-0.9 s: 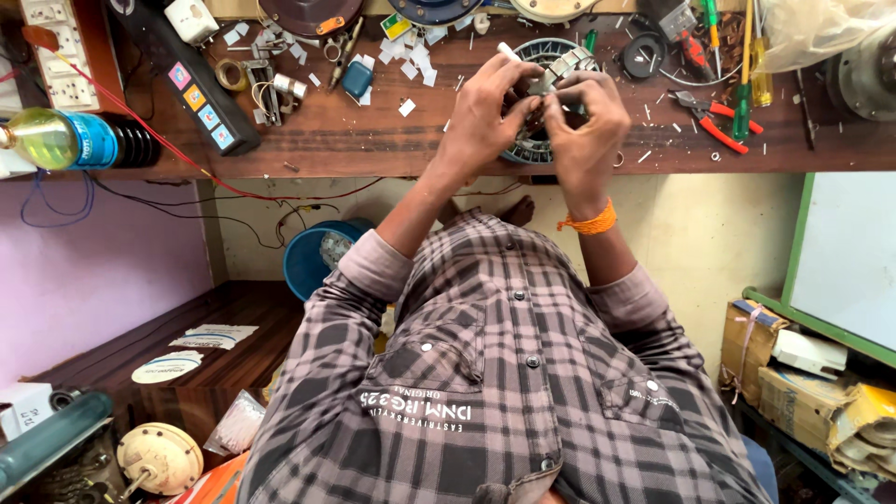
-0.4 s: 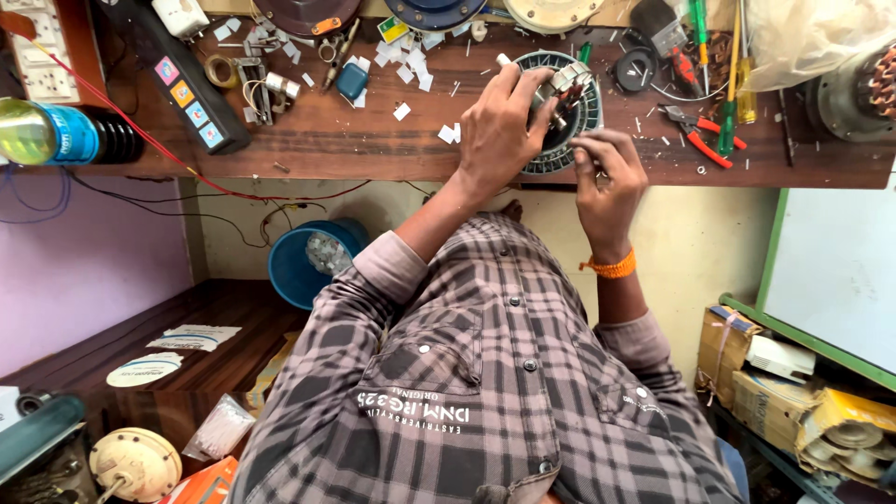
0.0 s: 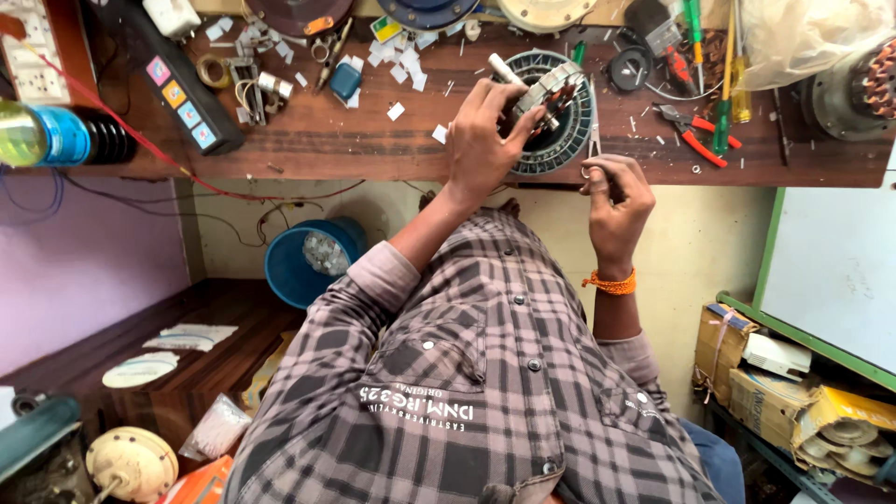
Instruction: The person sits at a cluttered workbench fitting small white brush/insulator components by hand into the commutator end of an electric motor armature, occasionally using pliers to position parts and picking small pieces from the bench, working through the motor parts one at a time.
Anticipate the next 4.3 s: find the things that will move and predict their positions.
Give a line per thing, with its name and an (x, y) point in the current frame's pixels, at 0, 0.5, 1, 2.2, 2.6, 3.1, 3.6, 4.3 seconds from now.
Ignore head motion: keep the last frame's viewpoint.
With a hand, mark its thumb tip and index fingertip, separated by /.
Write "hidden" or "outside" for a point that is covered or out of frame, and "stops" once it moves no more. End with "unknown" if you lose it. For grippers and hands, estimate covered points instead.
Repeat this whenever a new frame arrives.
small white insulator paper piece: (440, 134) (440, 134) (431, 127) (514, 191) (514, 189) (529, 181) (546, 173) (556, 170)
left hand: (545, 104)/(528, 76) (441, 108)/(439, 95) (451, 105)/(439, 95) (509, 188)/(512, 181) (511, 192)/(508, 182) (490, 180)/(492, 167) (536, 182)/(534, 163) (529, 178)/(545, 167)
right hand: (594, 166)/(588, 161) (563, 198)/(559, 197) (548, 205)/(542, 206) (519, 192)/(514, 187) (521, 195)/(522, 186) (596, 178)/(589, 180) (551, 182)/(557, 171) (572, 163)/(557, 143)

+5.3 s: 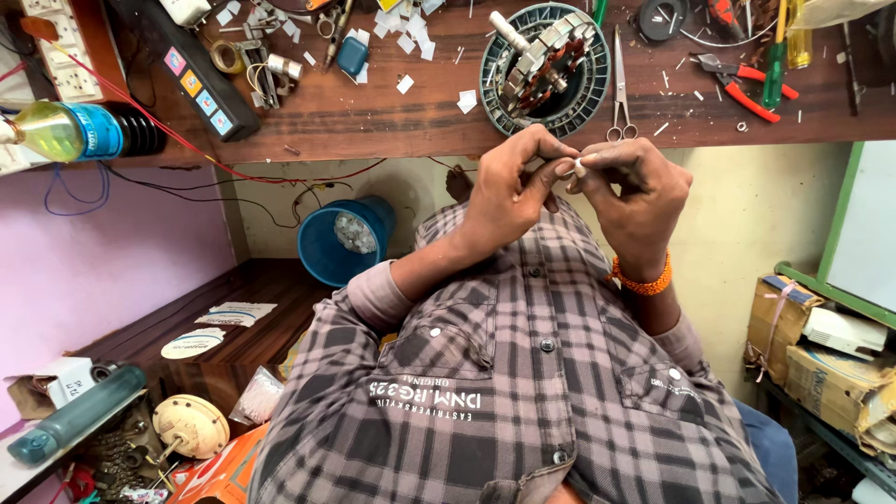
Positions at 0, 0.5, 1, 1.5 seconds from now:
small white insulator paper piece: (578, 167) (569, 150) (573, 160) (562, 157)
left hand: (567, 163)/(570, 157) (555, 153)/(553, 146) (568, 163)/(566, 148) (548, 152)/(551, 142)
right hand: (582, 162)/(592, 158) (574, 146)/(575, 138) (582, 152)/(588, 147) (561, 168)/(565, 151)

